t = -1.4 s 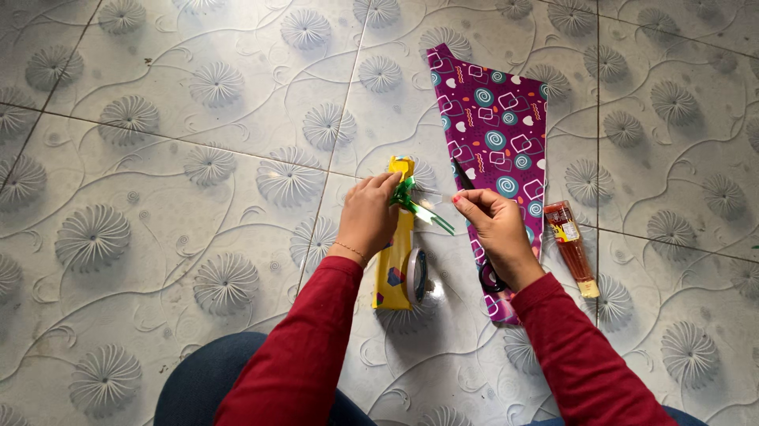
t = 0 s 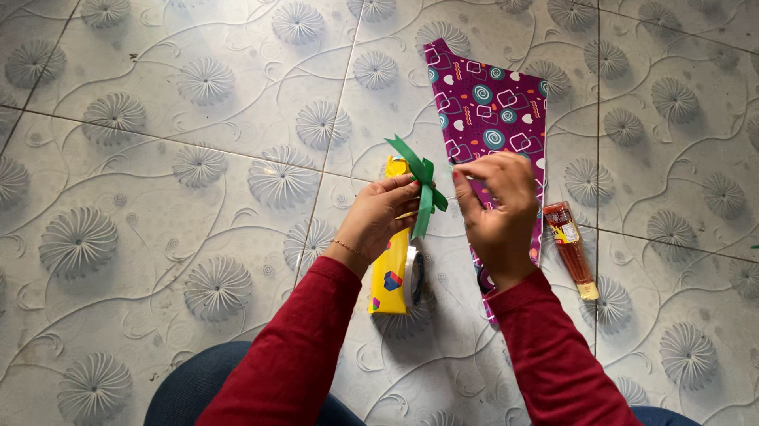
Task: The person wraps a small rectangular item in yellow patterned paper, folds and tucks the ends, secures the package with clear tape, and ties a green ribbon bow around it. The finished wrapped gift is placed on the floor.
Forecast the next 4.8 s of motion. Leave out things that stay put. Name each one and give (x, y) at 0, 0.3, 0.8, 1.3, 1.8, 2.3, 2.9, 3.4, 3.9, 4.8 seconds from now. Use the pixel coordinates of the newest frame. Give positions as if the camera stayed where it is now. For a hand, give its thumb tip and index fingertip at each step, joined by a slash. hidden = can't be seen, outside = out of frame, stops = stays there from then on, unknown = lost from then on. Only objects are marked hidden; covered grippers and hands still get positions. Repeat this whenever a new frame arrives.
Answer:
green ribbon bow: (425, 186) (420, 186) (426, 189) (420, 187) (418, 194) (424, 203) (423, 205) (419, 193) (414, 187) (395, 194)
yellow wrapped gift: (393, 244) (393, 244) (393, 244) (393, 244) (393, 244) (393, 244) (393, 244) (393, 244) (393, 244) (387, 228)
left hand: (412, 185)/(420, 180) (410, 187)/(416, 181) (414, 188)/(421, 182) (414, 181)/(418, 191) (414, 192)/(416, 196) (415, 199)/(419, 199) (419, 198)/(426, 193) (407, 193)/(416, 197) (366, 140)/(400, 177) (384, 190)/(374, 185)
right hand: (455, 173)/(463, 170) (482, 164)/(483, 162) (438, 189)/(443, 181) (430, 203)/(428, 190) (436, 222)/(425, 199) (473, 196)/(461, 179) (436, 212)/(435, 195) (435, 214)/(439, 201) (429, 191)/(425, 188) (404, 194)/(408, 184)

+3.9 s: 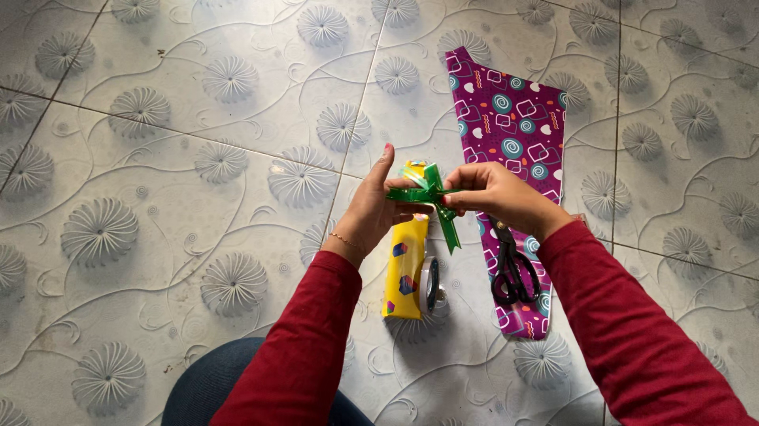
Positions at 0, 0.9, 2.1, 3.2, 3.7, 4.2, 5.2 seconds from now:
green ribbon bow: (433, 195) (412, 201) (445, 190) (636, 246) (657, 237) (641, 229) (678, 260)
yellow wrapped gift: (408, 243) (406, 236) (443, 225) (723, 316) outside (736, 304) outside
left hand: (386, 148)/(418, 185) (401, 197)/(391, 191) (433, 191)/(418, 180) (618, 300)/(611, 280) (633, 275)/(633, 263) (594, 270)/(594, 270) (631, 294)/(629, 295)
right hand: (447, 200)/(443, 197) (421, 201)/(425, 191) (454, 191)/(470, 174) (676, 298)/(659, 275) (610, 310)/(619, 283) (616, 297)/(602, 280) outside

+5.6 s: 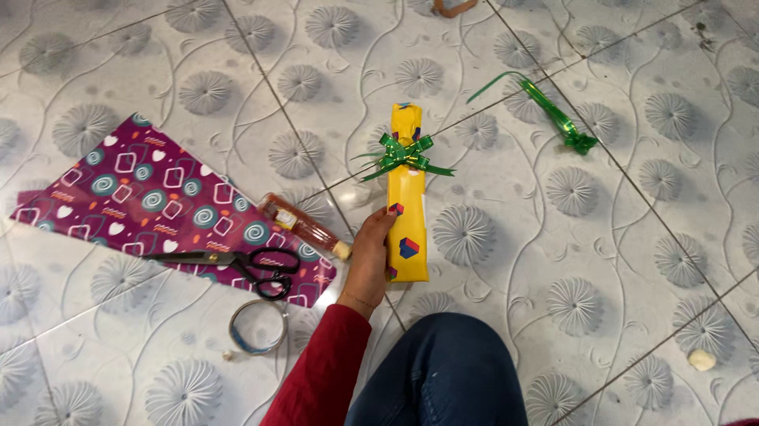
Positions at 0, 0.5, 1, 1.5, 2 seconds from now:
green ribbon bow: (404, 156) (431, 152) (430, 147) (445, 132) (444, 137)
yellow wrapped gift: (407, 195) (431, 189) (431, 187) (443, 174) (440, 178)
left hand: (389, 215)/(399, 207) (412, 208)/(421, 200) (414, 204)/(423, 199) (422, 198)/(435, 195) (431, 200)/(439, 195)
right hand: (634, 146)/(676, 112) (644, 148)/(687, 123) (684, 157)/(736, 139) (458, 208)/(467, 189) (454, 220)/(462, 199)

